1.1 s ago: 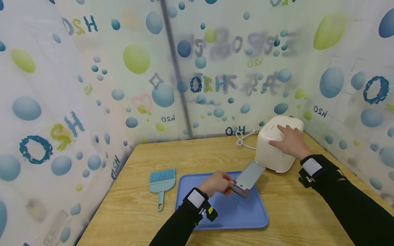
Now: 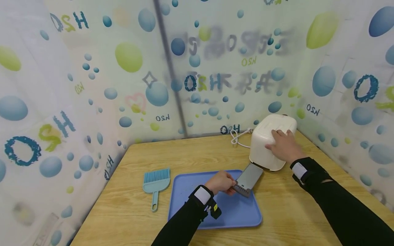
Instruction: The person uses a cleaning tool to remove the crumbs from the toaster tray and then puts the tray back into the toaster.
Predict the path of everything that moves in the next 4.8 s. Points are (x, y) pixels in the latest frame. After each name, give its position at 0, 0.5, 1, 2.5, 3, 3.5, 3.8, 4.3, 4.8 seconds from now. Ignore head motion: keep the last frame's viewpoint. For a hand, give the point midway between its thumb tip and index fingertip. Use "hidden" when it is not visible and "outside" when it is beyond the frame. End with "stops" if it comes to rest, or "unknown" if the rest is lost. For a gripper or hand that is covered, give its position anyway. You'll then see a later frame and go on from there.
gray metal crumb tray: (249, 179) (251, 178) (254, 176) (256, 173) (259, 172) (260, 169) stops
left hand: (241, 185) (243, 183) (246, 179) (248, 175) (253, 170) (255, 167) (255, 161) (255, 154) (258, 156)
right hand: (275, 138) (275, 138) (275, 138) (275, 139) (275, 139) (275, 139) (276, 138) (282, 144) (280, 160)

